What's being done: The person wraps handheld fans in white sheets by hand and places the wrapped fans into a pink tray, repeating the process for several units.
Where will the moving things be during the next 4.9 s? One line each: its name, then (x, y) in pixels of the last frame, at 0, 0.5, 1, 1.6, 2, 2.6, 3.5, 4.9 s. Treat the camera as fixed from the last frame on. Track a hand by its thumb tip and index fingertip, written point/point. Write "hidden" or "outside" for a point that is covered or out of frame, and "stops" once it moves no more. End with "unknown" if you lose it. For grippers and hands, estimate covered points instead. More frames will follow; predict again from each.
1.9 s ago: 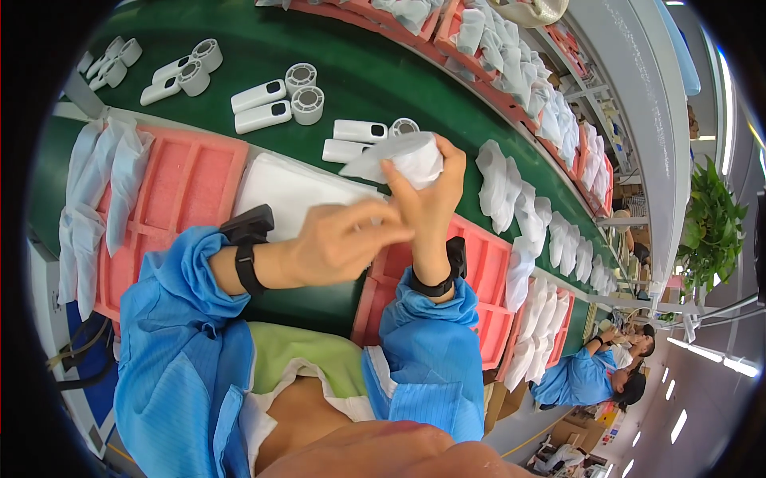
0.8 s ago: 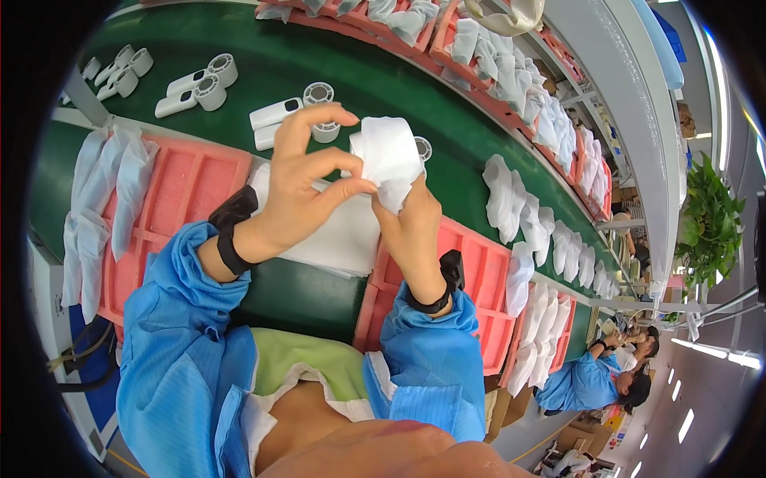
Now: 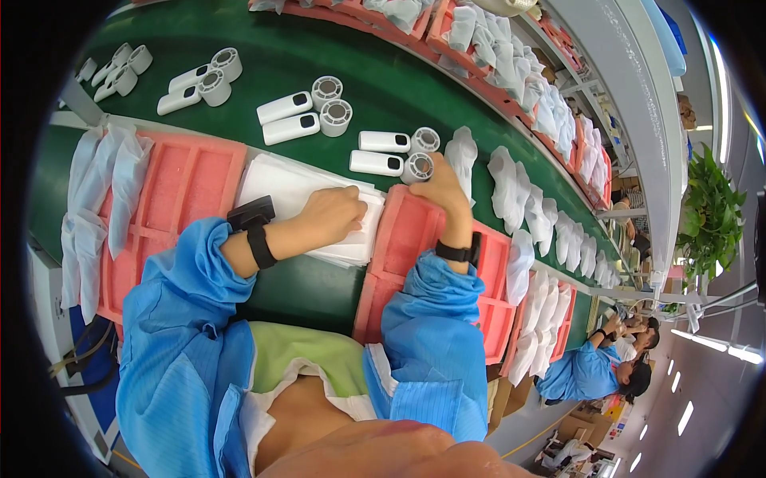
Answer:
white handheld fan: (390, 165) (445, 176) (377, 183) (394, 150) (403, 139) (501, 128) (490, 176) (490, 176)
white handheld fan: (397, 142) (397, 142) (397, 142) (397, 142) (397, 142) (397, 142) (469, 151) (334, 143)
white wrapping sheet: (305, 203) (321, 198) (377, 181) (406, 147) (409, 138) (504, 128) (490, 176) (490, 176)
white wrapping sheet: hidden hidden hidden hidden hidden (333, 217) (334, 199) (342, 146)
left hand: (357, 229)/(351, 217) (357, 176)/(351, 173) (370, 168)/(375, 162) (387, 182)/(406, 141) (379, 162)/(374, 128) (373, 174)/(367, 161) (360, 186)/(355, 177) (350, 171)/(372, 126)
right hand: (416, 181)/(429, 158) (458, 187)/(484, 159) (367, 192)/(391, 140) (377, 198)/(412, 142) (387, 177)/(406, 149) (469, 155)/(489, 144) (483, 167)/(505, 147) (344, 195)/(392, 141)

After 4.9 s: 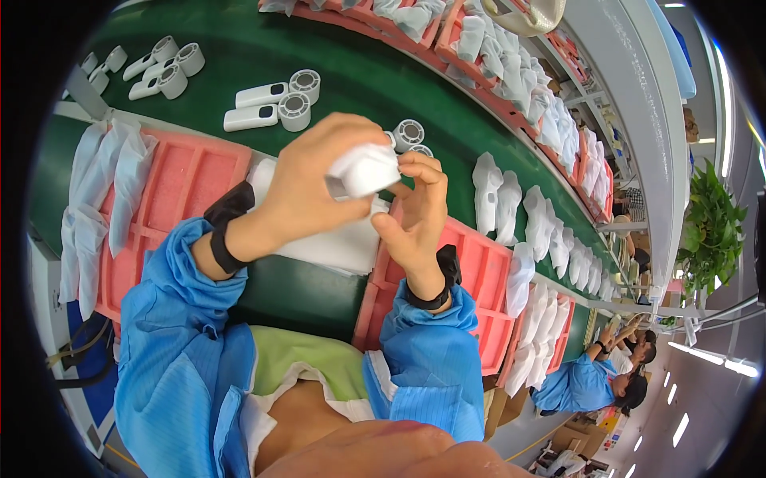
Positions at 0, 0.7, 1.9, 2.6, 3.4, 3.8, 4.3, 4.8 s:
white handheld fan: (364, 171) (399, 162) (492, 190) stops
white handheld fan: (414, 155) (414, 155) (409, 177) (417, 188) (402, 169) (393, 181) (401, 152) (475, 159)
white wrapping sheet: (364, 167) (399, 162) (492, 190) stops
white wrapping sheet: hidden hidden (307, 204) (351, 204) (397, 169) (393, 181) (401, 152) (475, 159)
left hand: (366, 187)/(390, 145) (378, 199)/(365, 179) (364, 242)/(358, 228) (368, 183)/(367, 184) (375, 202)/(398, 183) (369, 207)/(386, 166) (369, 175)/(358, 161) (364, 242)/(362, 227)
right hand: (359, 210)/(406, 159) (377, 184)/(397, 161) (427, 180)/(437, 158) (421, 200)/(444, 160) (382, 181)/(421, 140) (360, 204)/(381, 153) (379, 189)/(396, 168) (469, 184)/(487, 170)

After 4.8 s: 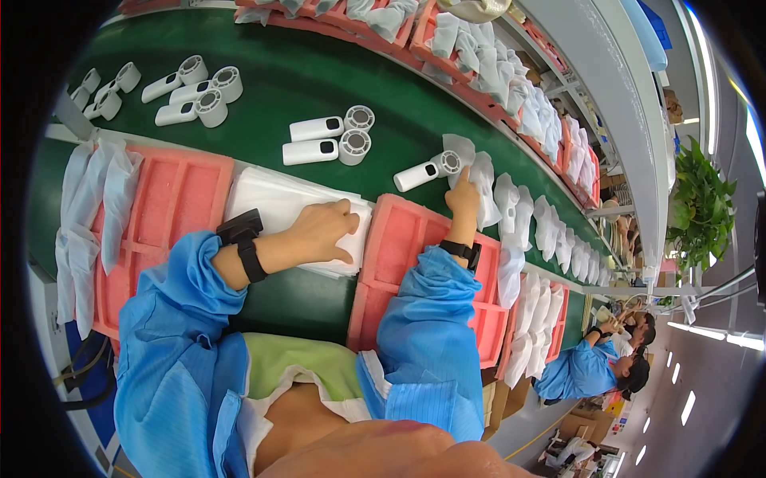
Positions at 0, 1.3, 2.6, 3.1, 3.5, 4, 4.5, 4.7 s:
white handheld fan: (460, 158) (477, 176) stops
white handheld fan: (426, 172) (347, 166) (230, 123) (211, 101) (449, 152) (417, 146) stops
white handheld fan: (326, 149) (326, 149) (326, 149) (326, 149) (326, 149) (355, 163) (367, 161) (324, 163)
white wrapping sheet: (460, 158) (477, 176) stops
white wrapping sheet: (293, 213) (326, 166) (303, 141) (282, 123) (449, 152) (417, 146) stops
white wrapping sheet: hidden hidden hidden hidden (275, 205) (273, 208) (301, 202) (309, 148)
left hand: (352, 248)/(350, 232) (337, 158)/(333, 160) (334, 198)/(336, 154) (322, 157)/(310, 146) (342, 231)/(337, 216) (333, 229)/(326, 221) (325, 166)/(316, 170) (308, 135)/(306, 140)
right hand: (455, 183)/(472, 168) (369, 193)/(390, 154) (335, 201)/(341, 159) (345, 192)/(349, 168) (441, 175)/(458, 167) (378, 172)/(391, 143) (388, 182)/(415, 141) (338, 186)/(353, 138)

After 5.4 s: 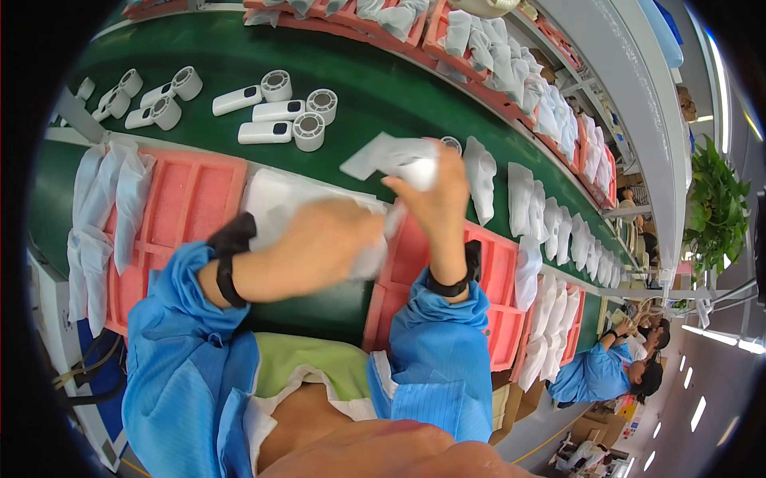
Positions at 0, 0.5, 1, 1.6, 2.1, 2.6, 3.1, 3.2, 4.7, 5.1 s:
white handheld fan: (413, 167) (380, 179) (379, 182) (373, 186) (367, 180) (381, 158) (437, 132) (438, 147) (531, 219) (531, 219)
white handheld fan: (448, 147) (448, 147) (448, 147) (448, 147) (448, 147) (448, 147) (448, 147) (448, 147) (588, 273) (591, 276)
white wrapping sheet: (389, 159) (377, 173) (365, 171) (372, 183) (369, 179) (382, 158) (437, 131) (437, 146) (531, 219) (531, 219)
white wrapping sheet: hidden (313, 245) (313, 245) (313, 245) (313, 245) (313, 245) (313, 245) (313, 245) (437, 267) (436, 242)
left hand: (363, 231)/(362, 225) (370, 187)/(363, 171) (373, 214)/(366, 206) (361, 205)/(387, 162) (351, 212)/(369, 163) (357, 186)/(351, 178) (357, 178)/(347, 164) (357, 216)/(348, 197) (422, 230)/(410, 224) (420, 264)/(411, 270)
right hand: (394, 185)/(420, 145) (361, 198)/(395, 147) (368, 197)/(394, 143) (357, 195)/(402, 164) (362, 200)/(381, 157) (367, 193)/(388, 173) (425, 155)/(434, 148) (434, 164)/(444, 156) (570, 245)/(582, 234) (576, 258)/(594, 248)

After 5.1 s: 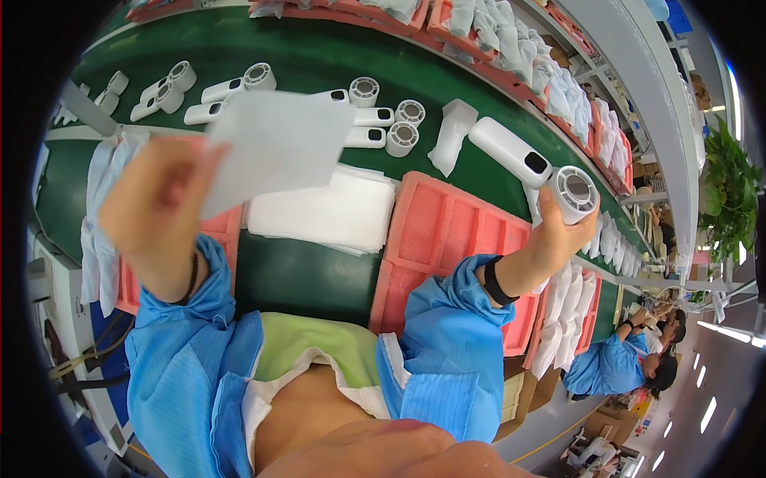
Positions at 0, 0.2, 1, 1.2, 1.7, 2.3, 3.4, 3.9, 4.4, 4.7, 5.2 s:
white handheld fan: (533, 165) (530, 163) (533, 170) (527, 171) (466, 172) (357, 154) (304, 119) (335, 96) (453, 111) (414, 98) (414, 98)
white handheld fan: (377, 139) (377, 139) (377, 139) (377, 139) (377, 139) (377, 139) (377, 139) (377, 139) (377, 139) (411, 142) (316, 78)
white wrapping sheet: (278, 146) (321, 199) (212, 81) (257, 116) (319, 185) (306, 153) (286, 114) (329, 92) (454, 113) (414, 98) (414, 98)
left hand: (222, 157)/(204, 161) (351, 221)/(339, 218) (158, 112)/(153, 101) (323, 175)/(320, 165) (366, 203)/(361, 201) (345, 140)/(344, 147) (296, 166)/(305, 113) (321, 139)/(310, 129) (349, 206)/(342, 194) (351, 210)/(344, 195) (337, 186)/(331, 177)
right hand: (543, 185)/(572, 174) (534, 179)/(563, 167) (523, 185)/(556, 165) (522, 187)/(555, 169) (467, 179)/(489, 148) (377, 175)/(395, 129) (325, 189)/(330, 135) (357, 161)/(366, 129) (467, 153)/(481, 142) (451, 165)/(460, 143) (453, 152)/(473, 124)

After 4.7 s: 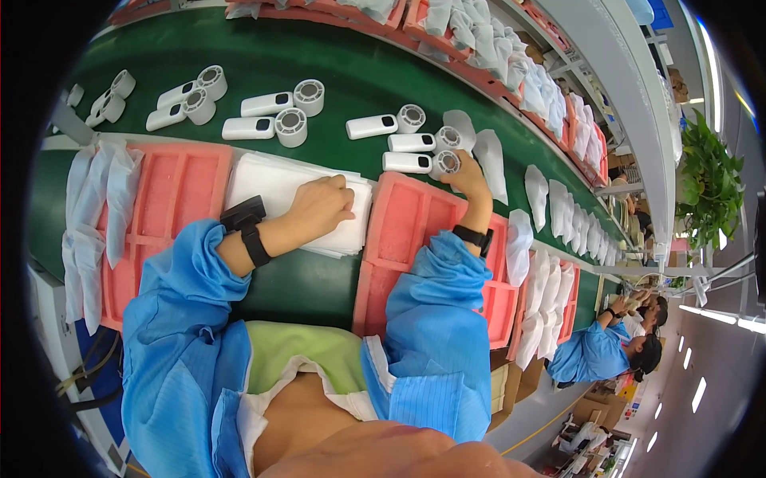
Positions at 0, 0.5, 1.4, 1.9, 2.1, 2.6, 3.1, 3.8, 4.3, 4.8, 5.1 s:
white handheld fan: (420, 163) (400, 140) (207, 127) (185, 138) (223, 108) (336, 106) stops
white handheld fan: (385, 123) (385, 123) (385, 123) (385, 123) (385, 123) (385, 123) (385, 123) (400, 153) (296, 165) (334, 146) (327, 145)
white wrapping sheet: (287, 201) (295, 207) (306, 131) (292, 146) (301, 119) (351, 109) (339, 107) stops
white wrapping sheet: hidden hidden hidden hidden hidden (246, 201) (246, 201) (274, 187) (258, 144) (287, 135) (295, 138)
left hand: (350, 221)/(343, 206) (337, 198)/(332, 189) (324, 203)/(334, 181) (291, 194)/(296, 135) (289, 161)/(274, 121) (268, 115)/(261, 106) (333, 221)/(328, 208) (322, 174)/(315, 171) (297, 144)/(300, 147) (318, 193)/(340, 174) (318, 183)/(339, 135)
right hand: (443, 174)/(452, 152) (453, 168)/(473, 140) (332, 157)/(362, 101) (306, 196)/(314, 144) (324, 170)/(337, 131) (341, 149)/(356, 125) (413, 107)/(425, 94) (434, 158)/(448, 130) (300, 184)/(315, 119) (325, 166)/(355, 112) (315, 166)/(358, 124)

